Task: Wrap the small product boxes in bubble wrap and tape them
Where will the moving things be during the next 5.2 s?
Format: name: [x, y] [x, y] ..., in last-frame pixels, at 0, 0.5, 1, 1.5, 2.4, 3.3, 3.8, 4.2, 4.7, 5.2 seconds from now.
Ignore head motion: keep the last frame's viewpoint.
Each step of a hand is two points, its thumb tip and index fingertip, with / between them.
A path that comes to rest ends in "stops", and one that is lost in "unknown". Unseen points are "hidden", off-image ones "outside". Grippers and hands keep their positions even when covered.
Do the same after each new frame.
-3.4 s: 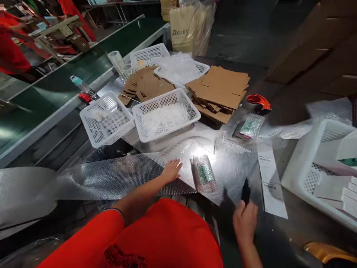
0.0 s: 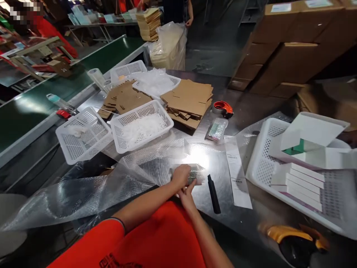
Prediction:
bubble-wrapped bundle of pink and green boxes: [190, 174] [189, 186] [189, 185] [183, 183] [192, 180] [194, 167] [193, 151] [196, 157] stops
yellow tape dispenser: [296, 243] [296, 244] [261, 251] [200, 198] [193, 207] [192, 193] [198, 167] [198, 183] [198, 177] [197, 175]
left hand: [187, 175]/[190, 173] [186, 194]/[192, 193] [185, 196]/[192, 192] [183, 195]/[189, 190] [183, 185]/[188, 167] [184, 170]/[187, 163] [185, 157]/[188, 147] [187, 163]/[190, 149] [191, 165]/[191, 150] [200, 164]/[193, 152]
right hand: [178, 186]/[190, 174] [271, 227]/[288, 243] [254, 260]/[254, 262] [197, 202]/[197, 211] [192, 216]/[189, 219] [193, 199]/[189, 205] [201, 166]/[199, 175] [199, 182]/[196, 191] [201, 172]/[199, 181] [204, 167]/[204, 173]

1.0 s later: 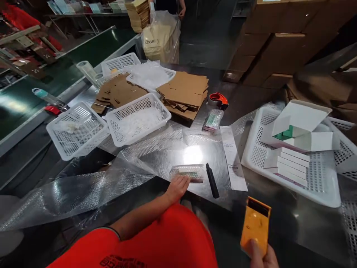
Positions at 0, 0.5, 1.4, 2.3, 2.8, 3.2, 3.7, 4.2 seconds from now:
bubble-wrapped bundle of pink and green boxes: [188, 173] [182, 173] [192, 169] [193, 156] [191, 142] [193, 147] stops
yellow tape dispenser: [255, 226] [199, 185] [193, 194] [192, 182] [196, 157] [197, 172] [196, 166] [196, 164]
left hand: [186, 184]/[191, 180] [184, 183]/[188, 179] [182, 175]/[187, 157] [183, 160]/[186, 153] [183, 148]/[186, 138] [186, 154]/[188, 140] [189, 155]/[189, 141] [198, 153]/[191, 143]
right hand: [251, 233]/[251, 235] [197, 186]/[198, 195] [193, 201]/[190, 204] [193, 185]/[189, 192] [200, 154]/[197, 163] [198, 168]/[196, 178] [199, 160]/[198, 169] [203, 155]/[202, 162]

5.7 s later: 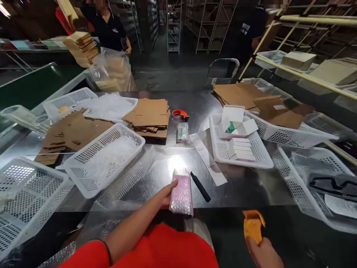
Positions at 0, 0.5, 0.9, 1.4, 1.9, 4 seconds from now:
bubble-wrapped bundle of pink and green boxes: [181, 194] [180, 153] [179, 131] [184, 130] hidden [182, 132]

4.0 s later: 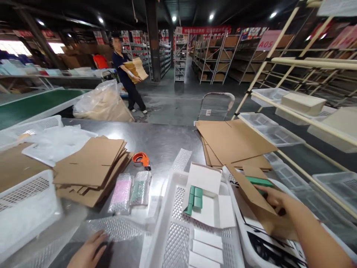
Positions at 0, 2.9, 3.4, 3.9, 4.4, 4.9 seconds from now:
small green box: hidden [200, 197] outside outside outside outside

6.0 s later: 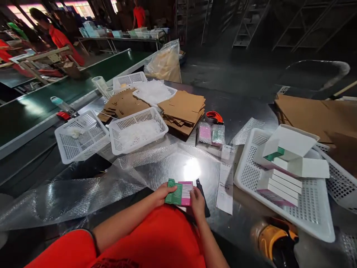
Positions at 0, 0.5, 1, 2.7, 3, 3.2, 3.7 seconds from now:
small green box: [170, 191] [168, 194] [180, 195] [182, 171] [179, 168] [180, 171] [180, 178]
small green box: [177, 194] [175, 194] [186, 193] [191, 171] [189, 170] [190, 173] [190, 178]
pink and white product box: [186, 193] [183, 187] [182, 183] [188, 186] [183, 184] [183, 186] [184, 192]
right hand: [192, 188]/[190, 188] [185, 189]/[186, 185] [180, 199]/[187, 192] unknown

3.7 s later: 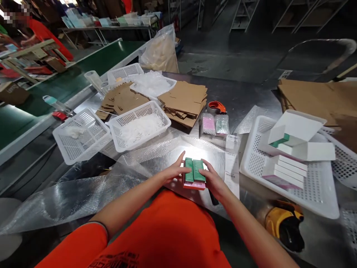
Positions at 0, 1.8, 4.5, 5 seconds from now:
long bubble wrap sheet: [67, 201] [69, 186] [134, 167] [159, 160]
left hand: [193, 170]/[187, 154] [151, 181]/[151, 181] [162, 179]/[159, 163] [160, 183]/[159, 164]

